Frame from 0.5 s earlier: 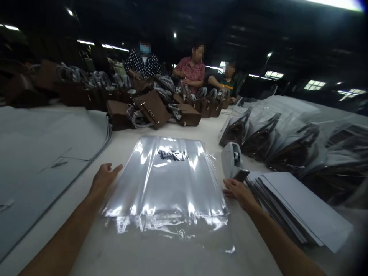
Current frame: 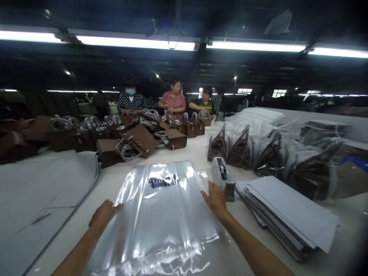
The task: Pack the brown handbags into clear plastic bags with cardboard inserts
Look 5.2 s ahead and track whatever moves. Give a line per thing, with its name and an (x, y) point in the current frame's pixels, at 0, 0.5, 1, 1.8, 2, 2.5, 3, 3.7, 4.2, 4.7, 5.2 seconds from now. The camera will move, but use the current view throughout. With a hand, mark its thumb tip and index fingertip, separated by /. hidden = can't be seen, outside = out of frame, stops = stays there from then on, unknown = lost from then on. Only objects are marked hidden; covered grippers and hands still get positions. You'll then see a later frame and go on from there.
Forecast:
stack of clear plastic bags with black print: (161, 216) (161, 214) (164, 219) (168, 222) (166, 221) (167, 220) (165, 215) (165, 196) (164, 194) (162, 195) (161, 192)
right hand: (203, 192)/(208, 183) (195, 186)/(199, 185) (198, 194)/(199, 189) (205, 202)/(211, 199) (205, 201)/(209, 197) (204, 196)/(208, 195) (198, 188)/(196, 188) (185, 180)/(186, 171) (176, 204)/(179, 206) (175, 221)/(175, 218) (171, 201)/(174, 200)

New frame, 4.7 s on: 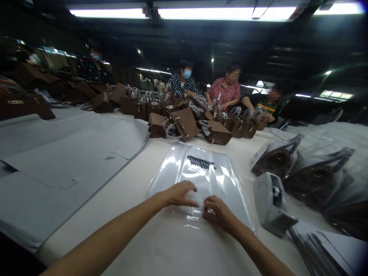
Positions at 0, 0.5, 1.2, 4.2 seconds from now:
stack of clear plastic bags with black print: (197, 184) (197, 181) (197, 180) (208, 187)
left hand: (197, 205)/(196, 193) (195, 188)/(193, 194) (199, 189)/(197, 194) (209, 178)/(203, 178)
right hand: (204, 215)/(205, 213) (207, 195)/(209, 195) (208, 191)/(211, 195) unknown

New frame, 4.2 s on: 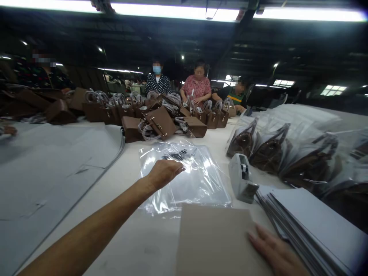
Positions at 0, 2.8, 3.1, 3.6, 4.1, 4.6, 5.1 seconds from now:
left hand: (184, 169)/(179, 170) (182, 189)/(183, 191) (182, 186)/(179, 189) (182, 191)/(185, 179) (185, 185)/(180, 190) (186, 185)/(182, 186) (179, 160)/(179, 165)

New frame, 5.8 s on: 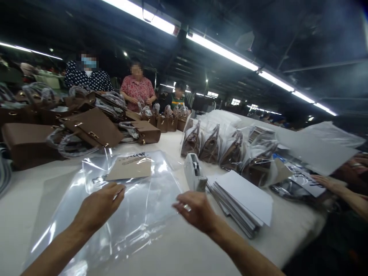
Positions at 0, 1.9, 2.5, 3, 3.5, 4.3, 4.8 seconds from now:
stack of clear plastic bags with black print: (118, 201) (119, 205) (121, 204) (127, 205) (120, 204) (123, 202) (122, 205)
brown and white cardboard insert: (244, 194) (245, 183) (242, 193) hidden hidden (107, 198) (107, 198)
left hand: (123, 191)/(124, 193) (128, 200)/(128, 204) (129, 201)/(128, 202) (127, 202)/(125, 207) (126, 199)/(119, 207) (123, 208)/(121, 209) (118, 225)/(131, 218)
right hand: (177, 204)/(179, 201) (259, 208)/(255, 200) (245, 218)/(236, 205) unknown

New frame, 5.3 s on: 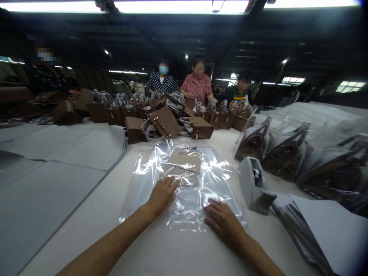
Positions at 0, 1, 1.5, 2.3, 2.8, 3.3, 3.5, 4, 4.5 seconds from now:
stack of clear plastic bags with black print: (183, 184) (180, 182) (181, 182) (181, 183) (182, 182) (183, 181) (176, 180) (178, 179) (182, 183)
brown and white cardboard insert: (336, 228) (336, 228) (336, 228) (336, 228) (336, 228) (336, 228) (336, 228) outside outside
left hand: (173, 194)/(180, 185) (199, 236)/(206, 222) (193, 217)/(197, 203) (194, 199)/(193, 202) (190, 191)/(189, 196) (192, 184)/(194, 183) (193, 182)/(193, 180) stops
right hand: (207, 220)/(204, 210) (207, 212)/(201, 202) (207, 211)/(205, 214) (206, 200)/(211, 200) (201, 201)/(198, 202) unknown

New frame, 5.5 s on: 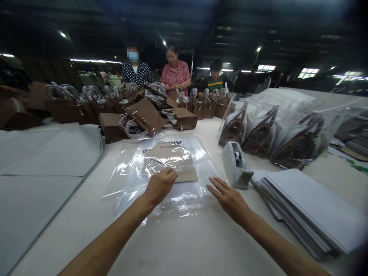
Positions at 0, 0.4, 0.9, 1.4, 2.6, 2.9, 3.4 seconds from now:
left hand: (177, 176)/(176, 178) (179, 194)/(185, 187) (180, 195)/(180, 198) (182, 192)/(178, 191) (178, 182)/(177, 184) (178, 175)/(174, 179) (177, 169)/(175, 173)
right hand: (220, 193)/(208, 188) (210, 170)/(210, 171) (213, 183)/(212, 183) (208, 188)/(207, 186) (186, 191)/(180, 185) (190, 191)/(190, 194) (176, 184)/(176, 174)

